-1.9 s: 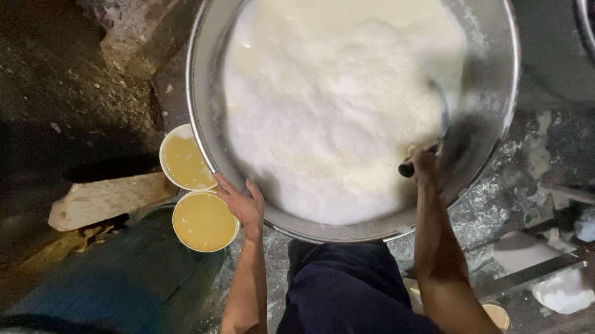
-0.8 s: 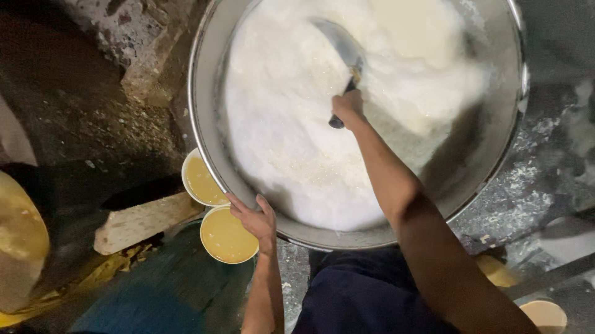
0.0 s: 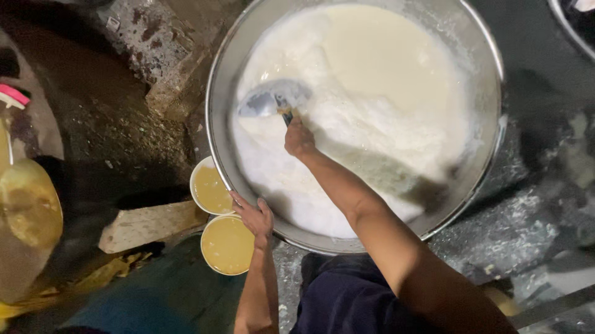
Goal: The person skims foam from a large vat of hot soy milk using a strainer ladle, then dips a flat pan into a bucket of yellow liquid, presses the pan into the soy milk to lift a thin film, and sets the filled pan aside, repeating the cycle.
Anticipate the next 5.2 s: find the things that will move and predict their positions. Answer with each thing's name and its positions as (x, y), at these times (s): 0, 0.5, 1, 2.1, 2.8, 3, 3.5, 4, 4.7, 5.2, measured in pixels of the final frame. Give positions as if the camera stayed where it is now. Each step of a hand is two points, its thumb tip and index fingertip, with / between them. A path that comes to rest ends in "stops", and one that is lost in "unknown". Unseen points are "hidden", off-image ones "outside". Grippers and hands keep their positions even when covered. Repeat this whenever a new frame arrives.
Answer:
wide metal skimming ladle with dark handle: (277, 100) (305, 146) (366, 182) outside (423, 85) (433, 105) (439, 146) (400, 119) (301, 94) (288, 140)
left hand: (261, 198)/(227, 191) (265, 202)/(230, 184) (270, 203)/(237, 180) (274, 195)/(239, 181) (267, 201)/(235, 184) (265, 204)/(235, 187) (265, 207)/(235, 190) (266, 207)/(236, 190) (265, 207)/(235, 186) (267, 202)/(236, 182)
right hand: (290, 132)/(297, 117) (325, 179)/(330, 162) (391, 215)/(397, 202) outside (431, 129)/(452, 113) (421, 143)/(444, 140) (409, 169)/(408, 172) (376, 147)/(378, 152) (305, 128)/(317, 110) (309, 169)/(311, 158)

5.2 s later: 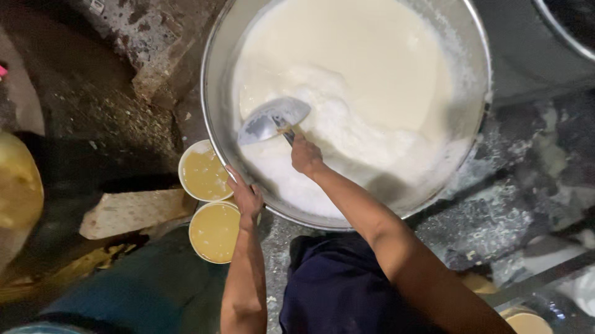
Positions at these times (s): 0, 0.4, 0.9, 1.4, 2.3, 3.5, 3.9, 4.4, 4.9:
wide metal skimming ladle with dark handle: (276, 122) (317, 150) (385, 174) (469, 179) (419, 79) (376, 108) (323, 92) (280, 121) (312, 158)
right hand: (297, 150)/(299, 139) (342, 180)/(344, 166) (419, 205)/(421, 194) (555, 213)/(551, 207) (431, 127)/(447, 116) (360, 140)/(362, 143) (322, 126)/(332, 121) (299, 149)/(303, 136) (340, 184)/(341, 175)

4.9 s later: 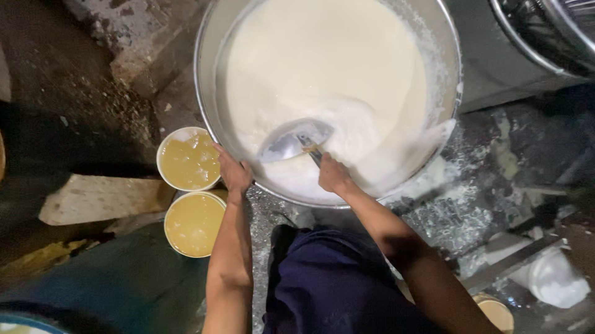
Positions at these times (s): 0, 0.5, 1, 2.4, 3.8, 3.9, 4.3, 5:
wide metal skimming ladle with dark handle: (298, 141) (357, 167) (423, 160) (402, 116) (276, 109) (275, 117) (295, 141) (378, 168)
right hand: (325, 167)/(326, 159) (385, 191)/(386, 183) (482, 188)/(481, 185) (378, 139)/(378, 144) (291, 139)/(299, 119) (291, 144)/(296, 128) (320, 171)/(320, 160) (409, 195)/(414, 184)

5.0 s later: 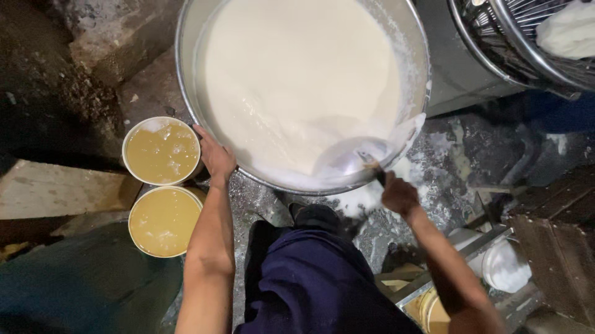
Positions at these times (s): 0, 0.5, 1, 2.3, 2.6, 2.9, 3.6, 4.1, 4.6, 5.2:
wide metal skimming ladle with dark handle: (356, 160) (428, 149) (458, 101) (355, 128) (333, 105) (297, 94) (272, 127) (320, 155) (375, 161) (480, 148)
right hand: (385, 184)/(389, 175) (495, 177)/(491, 173) (512, 153)/(519, 139) (333, 143)/(332, 146) (316, 130)/(316, 136) (296, 121)/(307, 118) (292, 159)/(293, 150) (343, 185)/(344, 171) (404, 169)/(410, 190) (550, 186)/(545, 171)

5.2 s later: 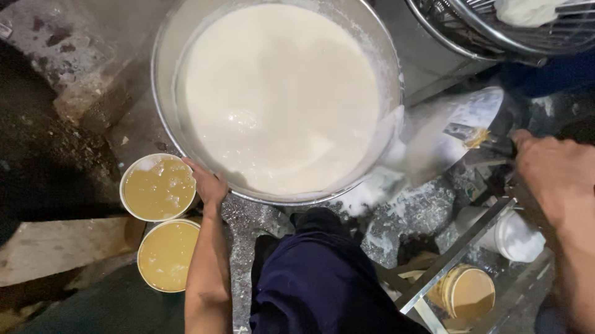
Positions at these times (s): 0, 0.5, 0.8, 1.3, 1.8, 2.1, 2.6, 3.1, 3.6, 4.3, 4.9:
wide metal skimming ladle with dark handle: (456, 133) (372, 69) (358, 105) (346, 129) (302, 113) (265, 110) (246, 139) (290, 154) (347, 161) (436, 139) (321, 42)
right hand: (528, 158)/(521, 144) (390, 111)/(402, 100) (346, 133)/(352, 136) (325, 149)/(324, 152) (296, 139)/(303, 140) (272, 137)/(282, 128) (266, 158)/(266, 154) (317, 179)/(316, 168) (375, 174)/(377, 170) (508, 166)/(501, 153) (370, 81)/(373, 86)

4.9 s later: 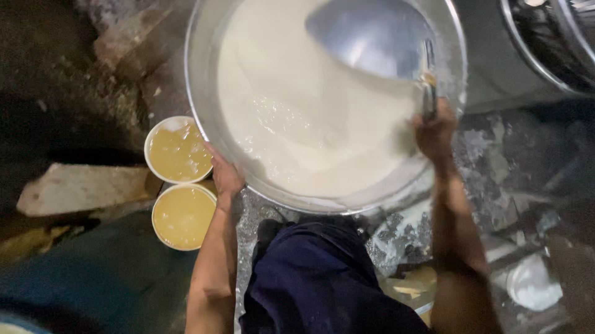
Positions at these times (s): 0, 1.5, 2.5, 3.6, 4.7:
wide metal skimming ladle with dark handle: (383, 42) (293, 92) (410, 102) (320, 99) (305, 15)
left hand: (241, 159)/(197, 135) (234, 165)/(195, 144) (234, 160)/(199, 141) (232, 162)/(196, 141) (231, 166)/(196, 147)
right hand: (428, 101)/(430, 107) (304, 110)/(305, 84) (443, 121)/(452, 124) (323, 126)/(334, 101) (305, 49)/(320, 32)

